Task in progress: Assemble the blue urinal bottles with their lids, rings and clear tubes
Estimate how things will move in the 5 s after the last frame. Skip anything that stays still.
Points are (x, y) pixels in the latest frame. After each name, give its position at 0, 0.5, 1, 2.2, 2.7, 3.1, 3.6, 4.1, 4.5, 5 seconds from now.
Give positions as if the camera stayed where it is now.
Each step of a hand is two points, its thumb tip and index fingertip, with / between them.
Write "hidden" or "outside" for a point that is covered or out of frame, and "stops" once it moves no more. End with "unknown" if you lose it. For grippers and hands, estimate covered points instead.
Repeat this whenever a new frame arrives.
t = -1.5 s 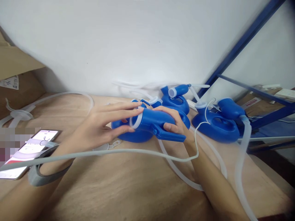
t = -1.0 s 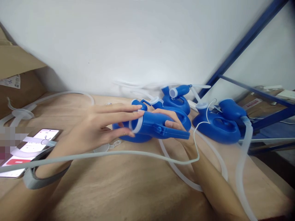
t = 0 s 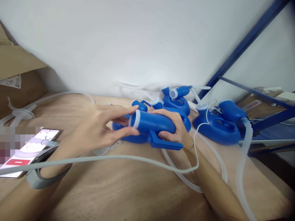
blue receiver cup with handle and white rim: (154, 124) (149, 124) (148, 122) (146, 113) (149, 110) (151, 115) (139, 122) (144, 121) stops
translucent lid with strap: (101, 149) (101, 149) (101, 149) (101, 149) (111, 145) (98, 147) (95, 106) (124, 113) (125, 117) (125, 119)
left hand: (139, 132)/(142, 110) (137, 128)/(140, 110) (136, 123)/(138, 110) (100, 140)/(104, 127) (117, 146)/(111, 143) (104, 146)/(112, 140) (124, 103)/(118, 98) (138, 131)/(123, 115) (128, 127)/(135, 101) (133, 128)/(134, 109)
right hand: (154, 135)/(148, 115) (145, 142)/(145, 112) (147, 130)/(145, 113) (143, 123)/(147, 101) (145, 122)/(152, 99) (155, 124)/(149, 106) (146, 126)/(137, 116) (151, 121)/(140, 113) (155, 119)/(142, 112) (152, 118)/(147, 108)

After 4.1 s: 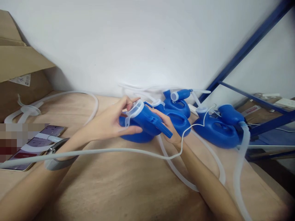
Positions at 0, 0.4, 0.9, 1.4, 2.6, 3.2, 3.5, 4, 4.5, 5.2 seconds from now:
blue receiver cup with handle and white rim: (147, 120) (150, 122) (150, 120) (153, 119) (155, 123) (154, 124) stops
translucent lid with strap: (134, 110) (135, 114) (134, 115) (138, 113) (140, 119) (139, 118) stops
left hand: (142, 129)/(128, 114) (132, 125)/(139, 102) (138, 126)/(138, 109) (141, 120)/(143, 102) (135, 133)/(141, 107) (136, 133)/(141, 109) (136, 132)/(141, 108) (138, 132)/(141, 109) (140, 130)/(140, 110) (142, 132)/(142, 114)
right hand: (154, 121)/(143, 113) (157, 119)/(145, 112) (155, 117)/(150, 108) (151, 127)/(151, 110) (152, 134)/(153, 115) (150, 134)/(151, 114) (149, 135)/(150, 115) (150, 135)/(150, 115) (148, 135)/(150, 116) (149, 136)/(145, 130)

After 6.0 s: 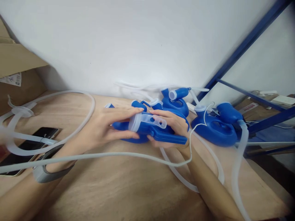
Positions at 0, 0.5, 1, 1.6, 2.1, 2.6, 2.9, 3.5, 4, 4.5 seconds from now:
blue receiver cup with handle and white rim: (154, 128) (158, 123) (157, 128) (156, 125) (153, 124) (151, 128) (147, 125) (139, 126) (137, 125) (137, 128)
translucent lid with strap: (135, 123) (138, 128) (138, 128) (136, 125) (134, 122) (132, 120) (129, 121) (127, 114) (122, 115) (126, 122)
left hand: (138, 138)/(146, 110) (137, 140)/(151, 116) (135, 141)/(151, 112) (136, 137)/(149, 110) (141, 135)/(147, 109) (138, 132)/(144, 108) (138, 131)/(145, 110) (136, 108)/(132, 118) (134, 109)/(133, 109) (139, 118)/(139, 114)
right hand: (148, 137)/(150, 118) (152, 126)/(149, 113) (152, 124)/(147, 116) (152, 125)/(148, 118) (145, 129)/(148, 110) (143, 137)/(144, 115) (139, 135)/(139, 113) (139, 127)/(133, 115) (142, 122)/(150, 105) (140, 123)/(137, 114)

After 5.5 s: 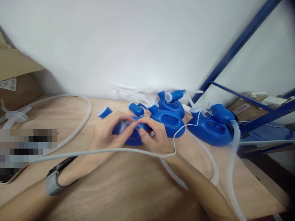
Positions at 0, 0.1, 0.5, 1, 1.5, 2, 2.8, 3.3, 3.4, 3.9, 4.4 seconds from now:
blue receiver cup with handle and white rim: (133, 132) (133, 132) (133, 133) (132, 133) (132, 133) (132, 133) (131, 132) (134, 133) (134, 133) (137, 132) (140, 131)
translucent lid with strap: (122, 127) (122, 127) (123, 130) (122, 131) (122, 128) (122, 127) (122, 128) (124, 126) (124, 126) (128, 131) (129, 129)
left hand: (135, 123)/(135, 122) (135, 123)/(135, 122) (134, 124)/(133, 126) (134, 126)/(133, 126) (133, 123)/(131, 124) (133, 122)/(131, 123) (133, 119)/(128, 126) (135, 120)/(138, 117) (135, 121)/(138, 118) (141, 133)/(144, 123) (140, 137)/(145, 116)
right hand: (137, 128)/(133, 125) (138, 129)/(133, 125) (138, 131)/(132, 128) (139, 132)/(132, 130) (138, 129)/(131, 128) (137, 129)/(131, 127) (137, 129)/(132, 129) (140, 127)/(134, 125) (140, 126)/(134, 124) (145, 119)/(139, 125) (147, 116)/(140, 122)

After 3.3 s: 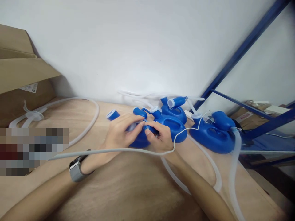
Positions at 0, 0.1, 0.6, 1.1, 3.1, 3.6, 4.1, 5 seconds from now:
blue receiver cup with handle and white rim: (142, 133) (141, 133) (144, 132) (146, 132) (124, 114) stops
translucent lid with strap: (132, 127) (132, 127) (135, 132) (135, 130) (107, 114) (107, 114) hidden hidden
blue urinal bottle: (137, 143) (137, 143) (137, 143) (137, 143) (133, 132) (133, 133) stops
clear tube with connector cap: (83, 99) (83, 99) (83, 99) (83, 99) (91, 98) (94, 100) stops
left hand: (142, 122)/(145, 120) (142, 123)/(145, 120) (147, 134)/(149, 125) (145, 138)/(150, 119) (80, 98)/(75, 97) (72, 103)/(54, 91) unknown
right hand: (145, 128)/(140, 127) (146, 128)/(140, 126) (150, 122)/(144, 127) (152, 119)/(146, 124) (145, 129)/(143, 124) stops

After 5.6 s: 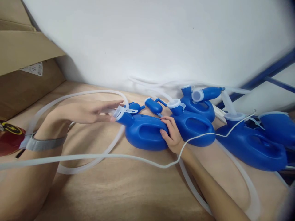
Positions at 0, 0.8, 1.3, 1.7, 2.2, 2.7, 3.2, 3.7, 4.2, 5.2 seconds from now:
clear tube with connector cap: (97, 91) (95, 92) (93, 92) (94, 92) (93, 92) (92, 92) (90, 93) (93, 94) (97, 96) (94, 95)
left hand: (116, 117)/(124, 103) (123, 118)/(128, 108) (127, 115)/(129, 105) (135, 117)/(129, 107) (136, 116)/(125, 108) (136, 116)/(127, 106) (136, 120)/(130, 109) (119, 118)/(126, 108) (122, 119)/(126, 108) (124, 123)/(127, 107)

